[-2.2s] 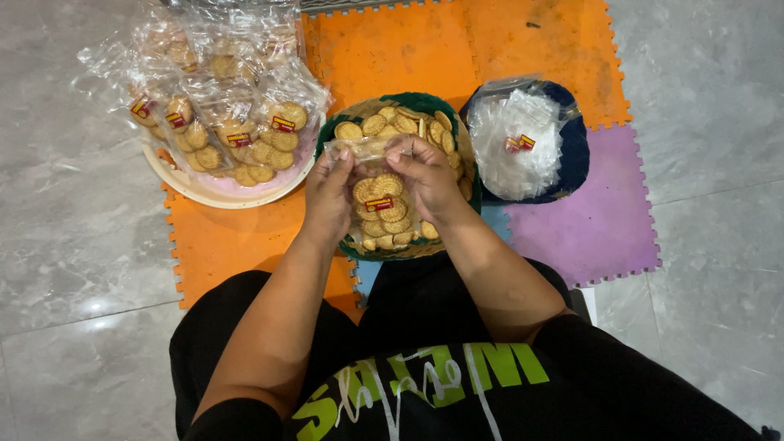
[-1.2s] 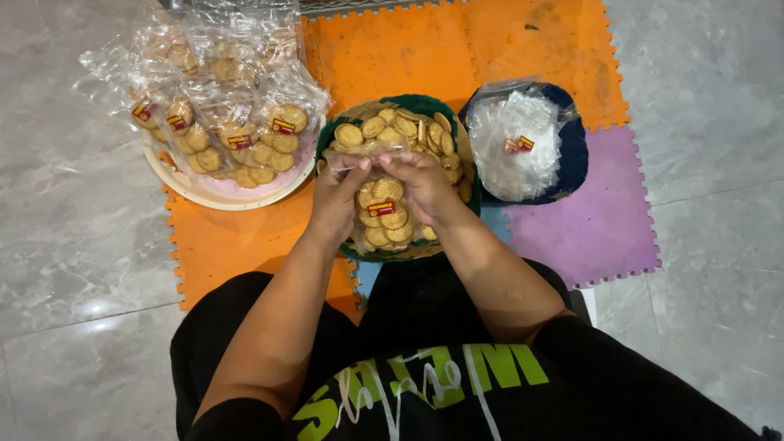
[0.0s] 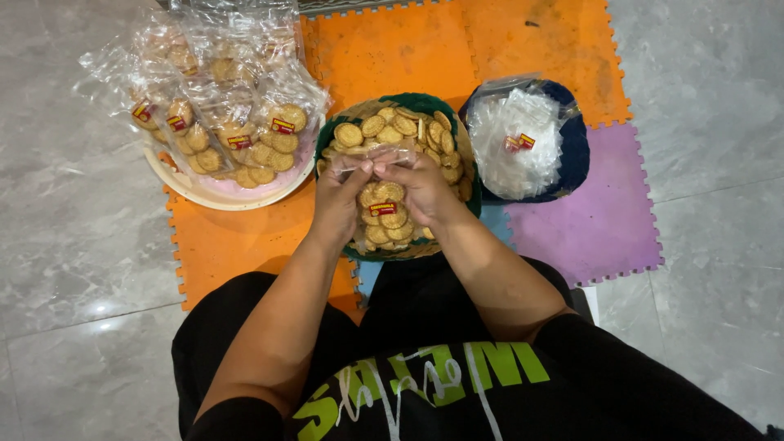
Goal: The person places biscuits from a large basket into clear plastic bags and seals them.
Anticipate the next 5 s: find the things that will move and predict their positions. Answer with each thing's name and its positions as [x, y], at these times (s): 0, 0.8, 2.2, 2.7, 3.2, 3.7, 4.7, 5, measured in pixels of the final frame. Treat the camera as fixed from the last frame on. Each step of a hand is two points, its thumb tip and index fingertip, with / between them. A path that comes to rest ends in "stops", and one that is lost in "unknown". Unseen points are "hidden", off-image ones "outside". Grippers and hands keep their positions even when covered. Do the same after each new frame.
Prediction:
clear labelled bag full of biscuits: [383, 206] [335, 178] [262, 143] [277, 137] stops
clear plastic bag with red label: [523, 142] [523, 142] [523, 142] [519, 142] [512, 143] [390, 162] [365, 216] [371, 224]
left hand: [367, 162]/[361, 169] [327, 148]/[327, 156] [273, 173]/[234, 144] [295, 172]/[281, 143] [388, 194]/[395, 173] [356, 170]/[366, 151] [342, 184]/[369, 182] [372, 206]/[392, 188]
right hand: [376, 165]/[380, 165] [393, 161]/[398, 163] [495, 149]/[532, 138] [510, 149]/[538, 148] [545, 141]/[546, 136] [401, 186]/[390, 167] [373, 199]/[373, 171] [371, 223]/[383, 220]

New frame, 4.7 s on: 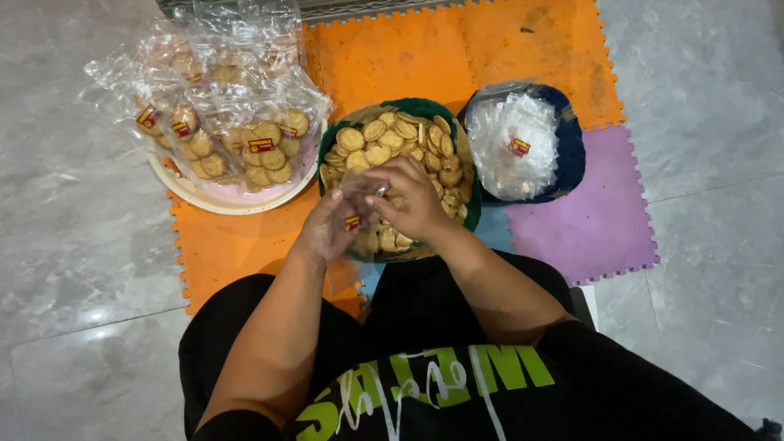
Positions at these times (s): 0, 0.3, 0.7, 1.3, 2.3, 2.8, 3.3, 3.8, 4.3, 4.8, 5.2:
clear plastic bag with red label: [355, 218] [361, 227] [365, 230] [322, 200] [348, 221] [362, 230] [373, 242] [366, 186] [371, 187] [366, 188] [365, 187]
round golden biscuit: hidden hidden hidden hidden [401, 147] [383, 174] [371, 228] [379, 172] [367, 181] [359, 184] [355, 181]
left hand: [334, 186]/[362, 184] [365, 208]/[384, 189] [370, 206]/[374, 182] [281, 170]/[315, 152] [320, 179]/[357, 172] [343, 189]/[374, 200] [362, 197]/[387, 204] [358, 202]/[353, 185] [362, 208]/[354, 193] [363, 205]/[353, 192] [359, 197]/[349, 189]
right hand: [365, 200]/[365, 173] [364, 224]/[376, 222] [379, 217]/[389, 216] [417, 161]/[421, 152] [409, 156]/[412, 146] [400, 175]/[390, 174] [394, 236]/[385, 225] [394, 182]/[390, 155] [401, 199]/[386, 181] [392, 200]/[381, 181] [391, 199]/[377, 173]

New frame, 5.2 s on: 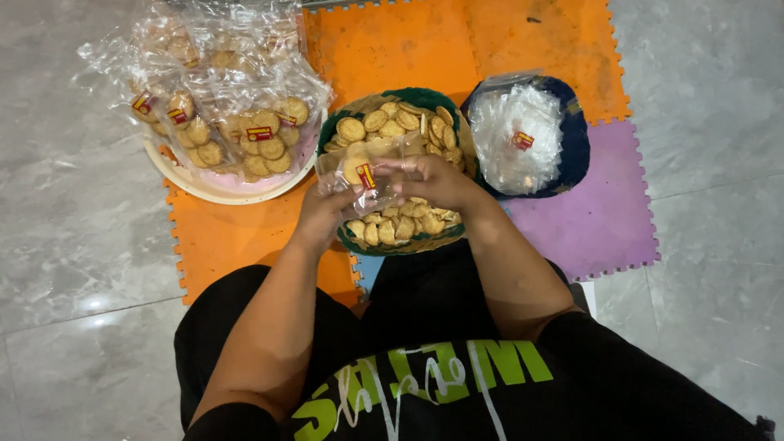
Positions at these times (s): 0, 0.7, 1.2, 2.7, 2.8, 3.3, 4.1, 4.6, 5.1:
clear plastic bag with red label: [368, 175] [355, 161] [358, 163] [362, 170] [360, 171] [361, 172] [361, 170] [370, 174] [364, 223]
round golden biscuit: [356, 170] [337, 158] [338, 159] [344, 164] [344, 163] [349, 162] [350, 159] [354, 166] [346, 224]
round golden biscuit: hidden hidden hidden [409, 149] [405, 150] [385, 176] [372, 177] [373, 181] [369, 225]
left hand: [360, 187]/[351, 179] [341, 178]/[326, 180] [343, 178]/[328, 179] [346, 181]/[332, 181] [347, 181]/[334, 178] [351, 179]/[340, 179] [349, 177]/[342, 181] [292, 153]/[333, 147] [375, 211]/[373, 205]
right hand: [393, 189]/[379, 163] [417, 175]/[415, 153] [421, 174]/[418, 160] [414, 145]/[415, 129] [411, 144]/[417, 131] [384, 186]/[379, 162] [382, 183]/[380, 157] [400, 180]/[392, 164] [376, 200]/[385, 205]

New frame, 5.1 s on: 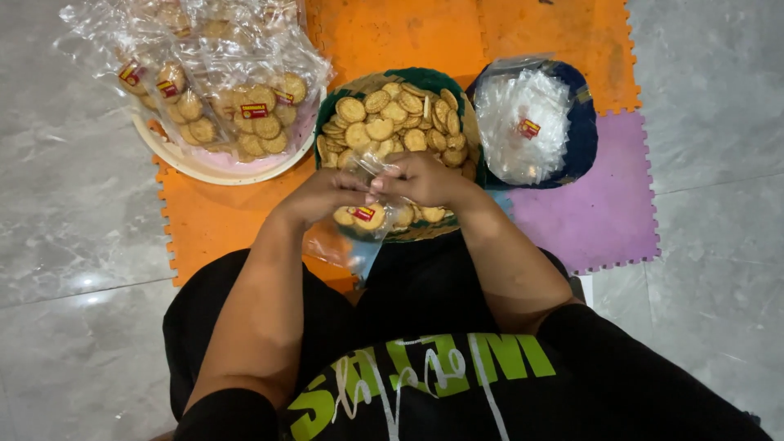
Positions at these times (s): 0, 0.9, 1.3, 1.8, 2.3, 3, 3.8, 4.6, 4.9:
clear plastic bag with red label: [364, 214] [382, 188] [380, 186] [378, 137] [334, 134] [360, 125] [366, 134] [374, 144] [359, 138]
round golden biscuit: [345, 214] [351, 220] [349, 217] [326, 148] [298, 180] [314, 157] [316, 159] [320, 159] [304, 150]
round golden biscuit: [369, 216] [376, 223] [372, 220] [340, 170] [321, 195] [336, 172] [335, 177] [338, 180] [322, 173]
left hand: [375, 202]/[373, 195] [368, 213]/[368, 207] [376, 212]/[376, 205] [320, 157]/[320, 150] [304, 188]/[308, 176] [320, 168]/[317, 156] [322, 168]/[320, 160] [330, 167]/[327, 162] [316, 157]/[309, 150]
right hand: [377, 191]/[386, 196] [397, 159]/[407, 161] [395, 162]/[403, 165] [422, 111]/[415, 127] [408, 138]/[406, 137] [371, 195]/[373, 183] [378, 186]/[377, 181] [378, 188]/[380, 190] [421, 143]/[417, 134]

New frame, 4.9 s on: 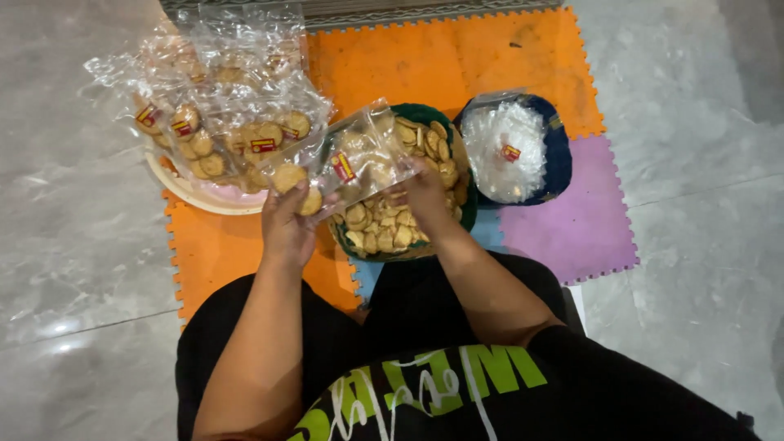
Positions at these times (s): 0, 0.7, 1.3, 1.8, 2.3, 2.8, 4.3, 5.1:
clear plastic bag with red label: [343, 165] [338, 173] [339, 176] [343, 182] [349, 190] [348, 185] [356, 183] [355, 182]
round golden biscuit: [289, 179] [282, 182] [285, 181] [289, 183] [300, 189] [298, 187] [311, 187] [308, 188]
round golden biscuit: [307, 200] [300, 206] [302, 207] [305, 208] [312, 213] [313, 212] [323, 209] [325, 212]
round golden biscuit: hidden [411, 143] [416, 144] [399, 159] [376, 197] [363, 188] [341, 186] [336, 185]
left hand: [301, 185]/[294, 178] [294, 189]/[287, 185] [298, 189]/[288, 185] [302, 191]/[294, 188] [315, 194]/[305, 186] [314, 192]/[305, 186] [303, 179]/[321, 188] [314, 185]/[319, 179]
right hand: [403, 168]/[399, 159] [420, 148]/[432, 132] [425, 145]/[433, 132] [410, 156]/[419, 139] [376, 191]/[370, 174] [379, 197]/[376, 168] [360, 199]/[364, 186] [369, 203]/[362, 178]

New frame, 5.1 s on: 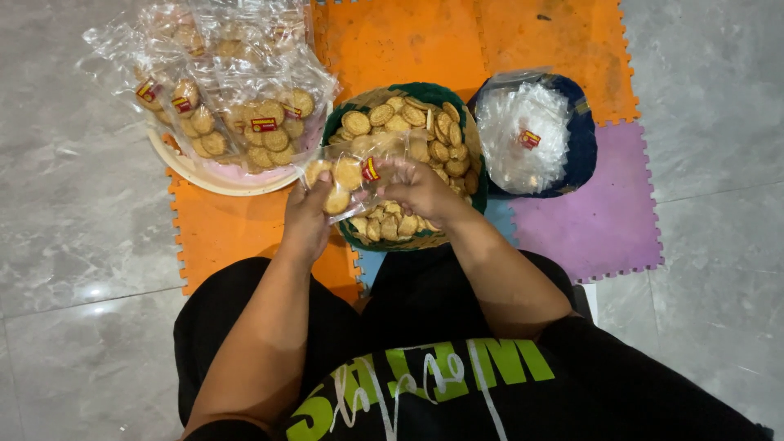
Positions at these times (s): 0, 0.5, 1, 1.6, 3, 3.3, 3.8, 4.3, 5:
clear plastic bag with red label: [368, 170] [369, 173] [364, 170] [340, 148] [326, 153] [332, 157] [339, 162] [344, 168] [353, 175]
round golden biscuit: [320, 175] [319, 179] [311, 175] [287, 166] [272, 171] [277, 172] [282, 173] [287, 174] [297, 176]
round golden biscuit: [336, 200] [338, 202] [330, 199] [311, 189] [296, 192] [300, 194] [304, 196] [308, 199] [316, 201]
round golden biscuit: [348, 173] [345, 171] [336, 166] [309, 154] [294, 158] [299, 159] [307, 162] [314, 165] [325, 169]
round golden biscuit: hidden hidden hidden hidden [416, 133] [424, 123] [412, 132] [403, 148] [383, 177]
left hand: [326, 172]/[331, 166] [344, 183]/[337, 175] [335, 178]/[326, 171] [306, 166]/[300, 162] [291, 170]/[285, 165] [296, 175]/[290, 168] [301, 177]/[294, 171] [310, 176]/[301, 170] [320, 180]/[311, 173]
right hand: [380, 192]/[375, 166] [391, 201]/[379, 171] [386, 181]/[386, 177] [389, 171]/[393, 173] [421, 141]/[422, 130] [430, 129]/[447, 116] [418, 132]/[432, 119] [405, 142]/[412, 129] [384, 182]/[382, 155]

